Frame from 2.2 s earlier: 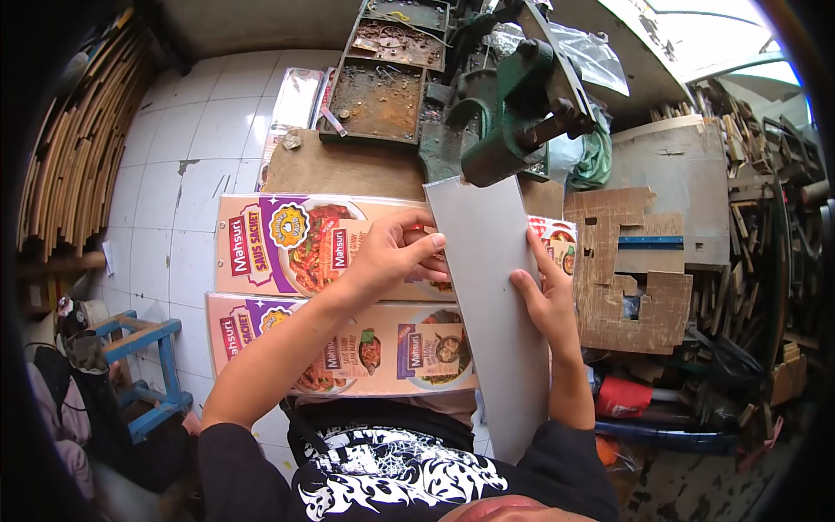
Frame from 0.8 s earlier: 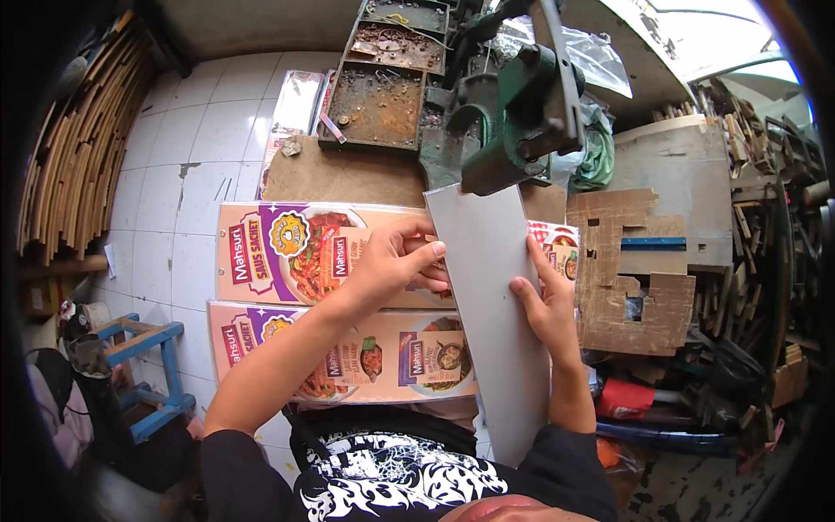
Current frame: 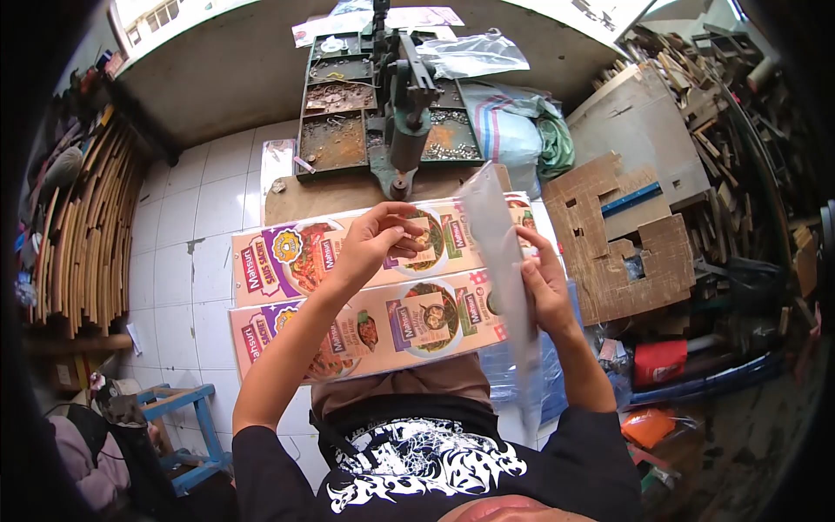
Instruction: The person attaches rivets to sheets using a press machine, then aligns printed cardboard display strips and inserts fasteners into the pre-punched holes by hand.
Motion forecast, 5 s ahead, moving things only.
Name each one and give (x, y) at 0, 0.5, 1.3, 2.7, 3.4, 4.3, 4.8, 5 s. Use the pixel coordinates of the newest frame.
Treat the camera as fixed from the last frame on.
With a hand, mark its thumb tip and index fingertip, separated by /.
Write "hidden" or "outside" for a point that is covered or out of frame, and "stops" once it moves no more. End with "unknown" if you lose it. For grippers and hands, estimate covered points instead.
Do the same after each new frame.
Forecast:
printed Mahsuri cardboard display strip: (511, 281) (504, 360) (430, 370) (404, 323) (393, 328) (387, 329) stops
left hand: (403, 229)/(415, 212) (425, 288)/(428, 261) (249, 350)/(247, 305) (245, 297)/(231, 279) (245, 294)/(245, 305) (244, 290)/(241, 293) (292, 191)/(279, 172) (296, 157)/(288, 152)
right hand: (521, 266)/(518, 233) (500, 297)/(413, 350) (621, 342)/(572, 360) (535, 258)/(540, 239) (534, 253)/(535, 239) (535, 254)/(531, 244) (400, 243)/(398, 233) (336, 241)/(342, 238)

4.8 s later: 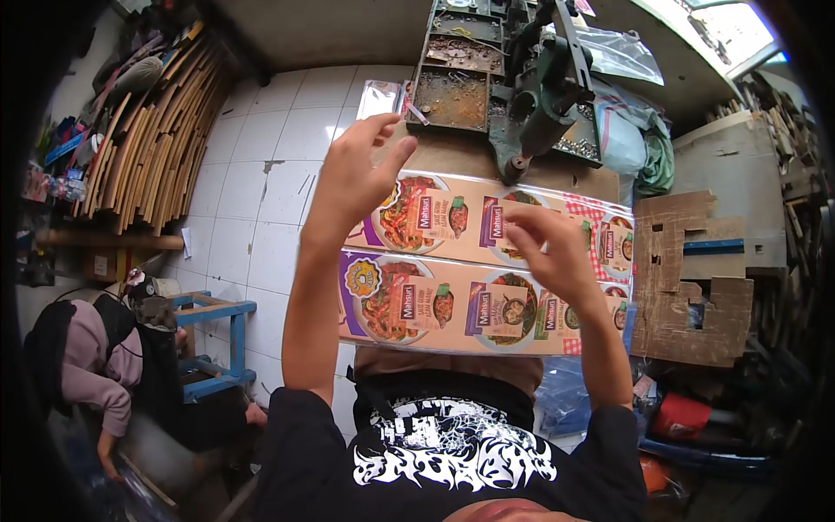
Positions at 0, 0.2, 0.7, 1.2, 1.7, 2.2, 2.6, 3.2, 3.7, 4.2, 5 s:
left hand: (408, 142)/(395, 117) (414, 105)/(405, 98) (425, 125)/(413, 112) (425, 125)/(415, 108) (427, 126)/(415, 108) (428, 125)/(418, 116) (426, 125)/(417, 117) (422, 123)/(409, 105) (420, 125)/(409, 109) stops
right hand: (511, 231)/(511, 218) (439, 206)/(445, 203) stops

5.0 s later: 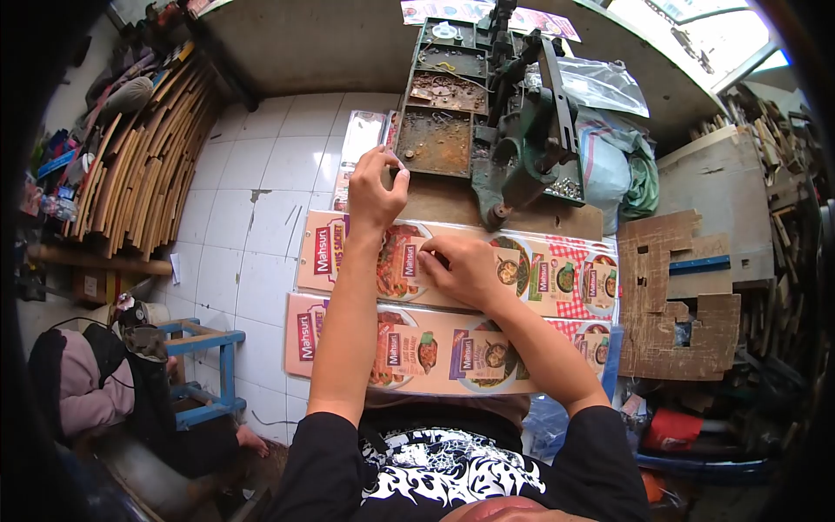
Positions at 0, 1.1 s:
left hand: (401, 172)/(393, 162) (394, 153)/(375, 141)

